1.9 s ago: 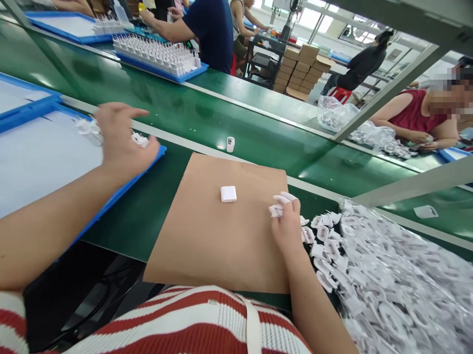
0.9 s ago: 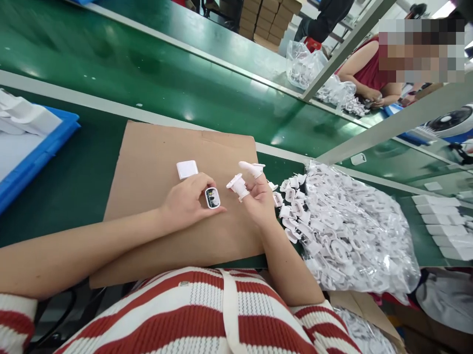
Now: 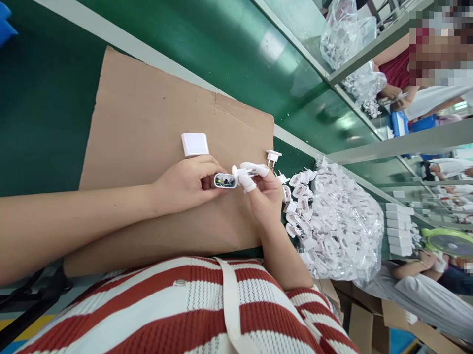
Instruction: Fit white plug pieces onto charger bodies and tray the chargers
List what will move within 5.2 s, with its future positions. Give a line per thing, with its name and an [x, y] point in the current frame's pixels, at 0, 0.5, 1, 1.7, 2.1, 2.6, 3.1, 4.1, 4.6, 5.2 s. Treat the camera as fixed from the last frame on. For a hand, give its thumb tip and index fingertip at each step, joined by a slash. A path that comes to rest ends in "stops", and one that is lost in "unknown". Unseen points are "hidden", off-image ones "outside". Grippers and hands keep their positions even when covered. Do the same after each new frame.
white charger body: [225, 181] [216, 182] [214, 182] [218, 184] [141, 170] hidden hidden hidden hidden hidden
white two-pin plug piece: [237, 176] [213, 182] [208, 184] [217, 192] [129, 162] hidden hidden hidden hidden hidden
white charger body: [195, 145] [195, 145] [195, 145] [195, 145] [195, 145] [195, 145] [195, 145] [222, 164] [216, 170] [215, 171]
white two-pin plug piece: [273, 157] [273, 157] [273, 157] [273, 157] [267, 158] [260, 158] [247, 159] [243, 167] [222, 169] [222, 169]
left hand: [228, 188]/[225, 183] [226, 189]/[224, 187] [226, 189]/[224, 188] [226, 192]/[216, 191] [164, 174]/[153, 146] unknown
right hand: [241, 175]/[242, 168] [238, 188]/[225, 176] [237, 187]/[224, 177] [234, 184]/[228, 185] [236, 180]/[262, 145] [256, 165]/[264, 157] [245, 162]/[253, 152] [250, 175]/[239, 165] [236, 175]/[219, 166] [236, 172]/[227, 174]

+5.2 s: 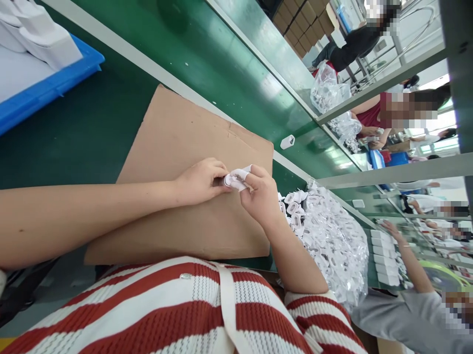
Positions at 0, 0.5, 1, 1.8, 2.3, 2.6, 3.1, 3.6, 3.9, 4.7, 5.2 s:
white charger body: [227, 181] [227, 181] [228, 182] [227, 169] outside [7, 52] [17, 47] stops
white two-pin plug piece: [232, 180] [232, 180] [232, 181] [228, 155] outside outside outside stops
white charger body: [287, 143] [287, 143] [287, 143] [287, 143] [287, 143] [287, 143] [287, 143] [251, 143] [248, 175] stops
white two-pin plug piece: hidden hidden hidden hidden [272, 188] [253, 188] [259, 179] [271, 177] [257, 177] stops
left hand: [234, 188]/[231, 186] [233, 188]/[231, 186] [232, 187]/[230, 186] [234, 181]/[228, 166] [15, 67]/outside [52, 76]/outside [239, 117]/[237, 88] [247, 153]/[240, 138] [245, 186]/[240, 171] [249, 192]/[245, 170] [243, 188]/[244, 167]
right hand: [243, 183]/[236, 184] [244, 184]/[233, 181] [245, 185]/[237, 190] [268, 179]/[275, 164] [274, 188]/[268, 180] [249, 191]/[246, 185] [255, 182]/[255, 171] [272, 176]/[267, 169] [258, 175]/[259, 168] [263, 170]/[264, 160] [262, 172]/[263, 166]

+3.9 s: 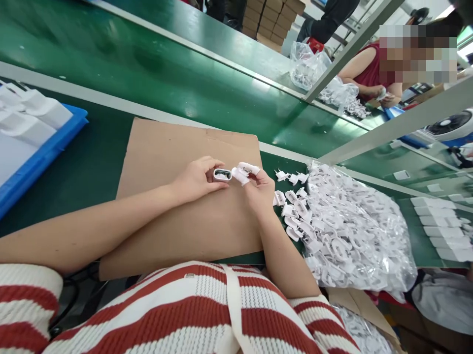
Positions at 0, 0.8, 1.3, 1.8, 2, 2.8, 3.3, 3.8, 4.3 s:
white charger body: [222, 174] [216, 172] [212, 174] [207, 172] [206, 172] [215, 181] [221, 208] hidden hidden
white two-pin plug piece: [238, 174] [239, 169] [239, 171] [227, 175] [227, 175] [230, 172] [230, 174] [126, 197] [213, 244]
left hand: [230, 186]/[225, 173] [236, 190]/[229, 171] [228, 188]/[226, 168] [230, 183]/[227, 180] [229, 182]/[226, 180] [230, 184]/[224, 180] [234, 191]/[228, 182] [146, 237]/[156, 197] [222, 290]/[225, 251]
right hand: [237, 172]/[239, 165] [241, 166]/[243, 156] [239, 168]/[244, 162] [234, 177]/[225, 167] [235, 177]/[224, 167] [239, 178]/[230, 177] [230, 174]/[226, 156] [220, 229]/[221, 200] [224, 270]/[210, 265]

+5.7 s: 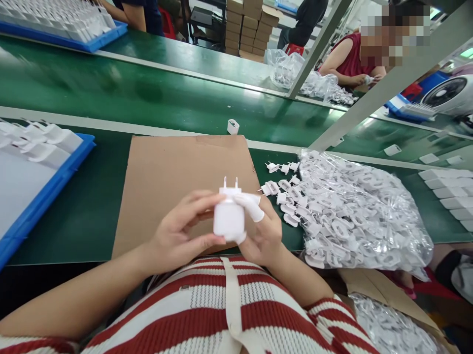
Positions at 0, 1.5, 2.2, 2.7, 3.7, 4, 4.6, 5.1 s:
white charger body: [229, 220] [178, 173] [181, 223] outside [27, 159] [36, 153] stops
white two-pin plug piece: [231, 193] [196, 166] [176, 213] outside [18, 156] [28, 151] stops
white charger body: [233, 127] [233, 127] [233, 127] [233, 127] [182, 132] [175, 132] [202, 189] [205, 192]
white two-pin plug piece: hidden [254, 143] [270, 183] [260, 188] [249, 147] [243, 154] [214, 177] [200, 184]
left hand: [223, 239]/[225, 195] [176, 188]/[196, 182] [194, 225]/[182, 216] [14, 184]/outside unknown
right hand: [236, 226]/[236, 196] [184, 190]/[202, 180] [271, 188]/[255, 180] [268, 193]/[261, 188] [249, 163]/[253, 170] [247, 168]/[247, 166] [219, 181]/[225, 175] [215, 190]/[211, 195]

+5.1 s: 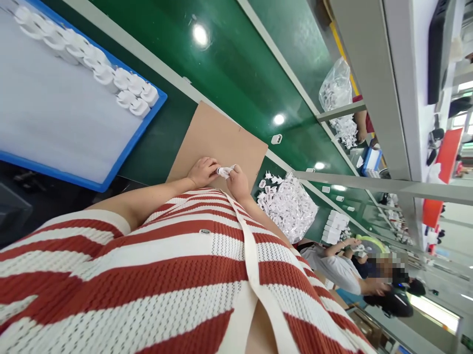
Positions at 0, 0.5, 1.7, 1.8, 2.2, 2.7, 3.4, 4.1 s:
white charger body: [221, 171] [220, 171] [107, 93] [106, 92] [103, 88] [110, 88] stops
white two-pin plug piece: [225, 172] [223, 171] [105, 90] [104, 89] [101, 86] [106, 85] stops
white charger body: [276, 139] [276, 139] [276, 139] [276, 139] [276, 139] [276, 139] [218, 171] [221, 172]
white two-pin plug piece: hidden hidden [262, 186] [260, 186] [251, 183] [246, 184] [237, 184] [226, 174]
left hand: [219, 173]/[221, 169] [219, 173]/[221, 171] [115, 110]/[110, 100] [115, 112]/[108, 96] [103, 110]/[94, 83] [234, 122]/[238, 101] [223, 175]/[220, 167] [223, 176]/[223, 172]
right hand: [229, 176]/[224, 176] [226, 174]/[222, 178] [260, 189]/[263, 184] [257, 187]/[261, 183] [251, 185]/[253, 179] [247, 184]/[247, 179] [241, 182]/[240, 179] [231, 178]/[229, 171]

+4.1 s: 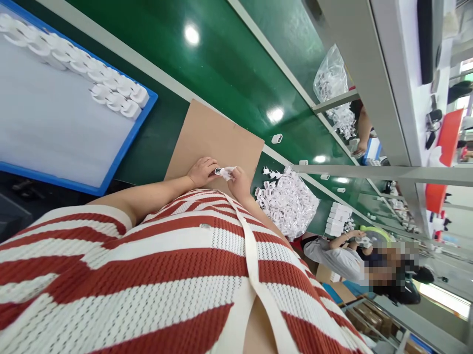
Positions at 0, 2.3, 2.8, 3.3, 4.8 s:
white charger body: [219, 171] [83, 84] stops
white two-pin plug piece: [224, 172] [79, 82] stops
white charger body: [276, 139] [276, 139] [276, 139] [232, 149] [216, 164]
white two-pin plug piece: hidden [262, 172] [254, 176] [247, 180] [220, 163]
left hand: [220, 175]/[220, 170] [112, 95]/[65, 66] [237, 126]/[245, 108] [229, 153]/[228, 146] [217, 167]/[218, 165]
right hand: [228, 176]/[226, 169] [262, 176]/[263, 169] [255, 177]/[253, 176] [247, 180]/[249, 177] [225, 169]/[219, 170]

